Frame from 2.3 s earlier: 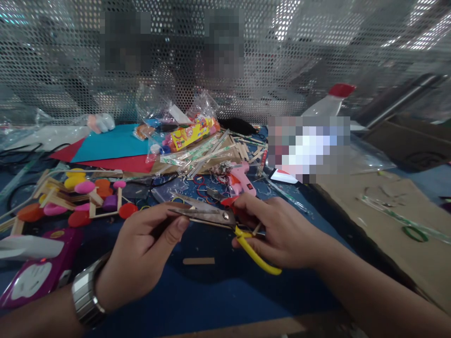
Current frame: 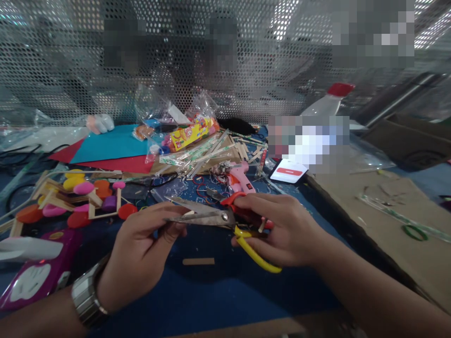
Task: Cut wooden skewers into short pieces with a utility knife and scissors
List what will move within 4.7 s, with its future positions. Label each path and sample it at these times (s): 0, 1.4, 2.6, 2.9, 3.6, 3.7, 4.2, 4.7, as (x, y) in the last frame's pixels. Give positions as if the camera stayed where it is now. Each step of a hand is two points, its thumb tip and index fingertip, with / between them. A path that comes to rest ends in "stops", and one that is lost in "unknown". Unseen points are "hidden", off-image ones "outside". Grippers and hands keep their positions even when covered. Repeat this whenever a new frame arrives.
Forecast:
right hand: (235, 235)/(233, 215) (235, 235)/(234, 215) (234, 234)/(236, 214) (236, 235)/(237, 217) (237, 235)/(239, 223) (237, 235)/(240, 223) (233, 230)/(235, 219) (231, 228)/(233, 221)

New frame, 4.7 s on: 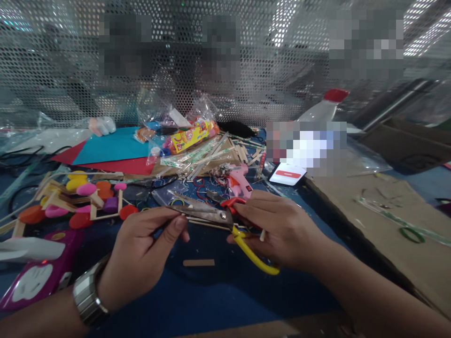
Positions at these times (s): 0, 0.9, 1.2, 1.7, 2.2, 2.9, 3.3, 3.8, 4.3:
red and yellow handled scissors: (228, 219) (231, 223) (231, 223) (236, 213) (232, 218) (228, 215) (229, 215) (229, 213) (228, 210)
left hand: (183, 216)/(186, 238) (185, 223)/(194, 237) (185, 220)/(192, 238) (189, 218)/(194, 228) (185, 219)/(193, 220) (187, 220)/(195, 222) (188, 218)/(197, 221) (189, 215)/(195, 221) (187, 215)/(191, 215)
right hand: (231, 229)/(233, 222) (233, 239)/(235, 222) (232, 241)/(243, 233) (236, 226)/(251, 226) (232, 234)/(234, 213) (234, 229)/(232, 208) (236, 228)/(234, 211) (239, 222)/(243, 219) (236, 225)/(235, 207)

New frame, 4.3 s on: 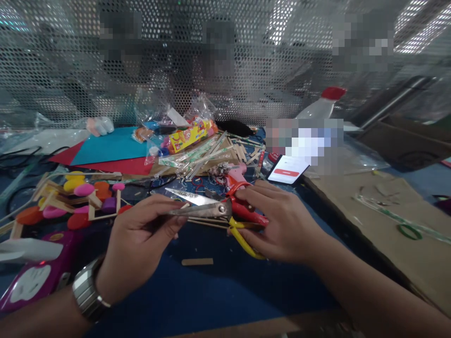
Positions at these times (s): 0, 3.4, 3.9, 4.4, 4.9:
short wooden skewer piece: (183, 207) (188, 216) (195, 241) outside (210, 273)
short wooden skewer piece: hidden hidden (292, 224) (205, 236) (199, 247)
left hand: (184, 215)/(189, 215) (193, 221)/(193, 211) (205, 243)/(200, 241) outside (185, 228)/(186, 230)

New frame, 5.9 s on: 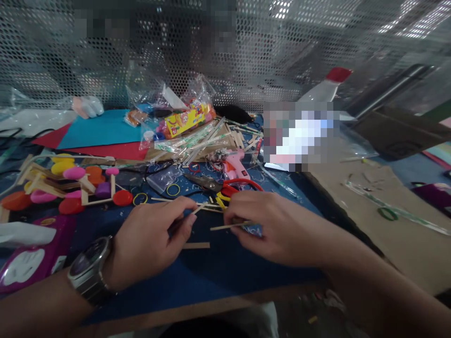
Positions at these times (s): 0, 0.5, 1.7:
short wooden skewer piece: (197, 210) (200, 198) (215, 248)
short wooden skewer piece: (228, 226) (291, 197) hidden
left hand: (192, 217)/(196, 212) (197, 207)/(195, 206) (206, 253)/(209, 249)
right hand: (235, 227)/(230, 231) (292, 201)/(279, 191) (218, 223)/(211, 180)

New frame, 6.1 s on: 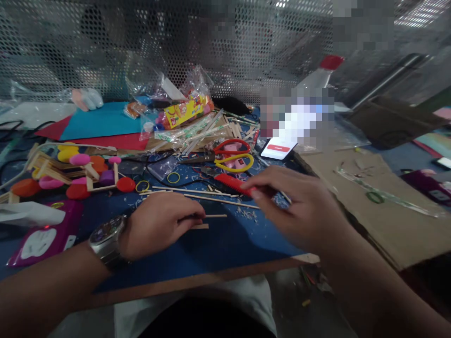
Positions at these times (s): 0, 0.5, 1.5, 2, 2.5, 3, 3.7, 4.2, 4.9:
red utility knife: (231, 184) (248, 184) (227, 222) (225, 222) (218, 227) (212, 229) (210, 234) (210, 238) (206, 233)
short wooden skewer piece: (207, 216) (212, 215) (204, 229) (197, 230) (194, 232) (191, 234) (189, 237) (189, 238) (189, 241)
flat wooden craft stick: (199, 226) (199, 226) (199, 226) (199, 226) (199, 226) (199, 226) (203, 246) hidden hidden
left hand: (200, 218)/(202, 219) (195, 217)/(208, 219) (191, 234)/(191, 230) (179, 243)/(170, 229) (182, 244)/(183, 237) (180, 245)/(184, 239) (182, 241)/(184, 243) (181, 241)/(180, 245) (182, 249)/(185, 248)
right hand: (249, 193)/(240, 186) (261, 194)/(251, 183) (230, 232)/(226, 224) (234, 230)/(227, 222) (226, 234)/(218, 225) (222, 235)/(212, 225) (220, 240)/(210, 230) (216, 243)/(210, 235) (213, 237)/(206, 233)

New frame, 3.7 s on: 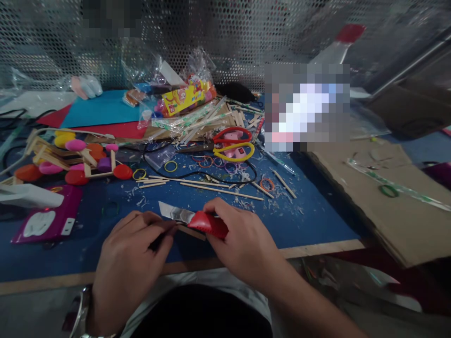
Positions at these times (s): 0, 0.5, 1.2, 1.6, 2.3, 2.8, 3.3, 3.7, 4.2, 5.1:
red utility knife: (202, 222) (202, 226) (198, 221) (198, 221) (200, 218) (204, 218) (202, 217) (202, 218) (201, 216) (247, 253)
short wooden skewer piece: (180, 223) (181, 225) (181, 228) (181, 227) (181, 224) (181, 224) (182, 224) (183, 224) (195, 222) (217, 217)
left hand: (172, 227)/(176, 229) (172, 227)/(172, 231) (173, 235)/(177, 234) (174, 232)/(176, 235) (174, 232)/(177, 236) (174, 232)/(177, 236) (176, 236)/(178, 235) (175, 236)/(175, 231) (186, 225)/(193, 226) (196, 220)/(207, 221)
right hand: (212, 228)/(202, 218) (209, 231)/(202, 223) (206, 225)/(199, 220) (205, 223)/(199, 217) (201, 223)/(200, 217) (208, 222)/(202, 217) (210, 222)/(201, 218) (209, 221)/(201, 218) (211, 221)/(202, 217) (250, 271)/(225, 249)

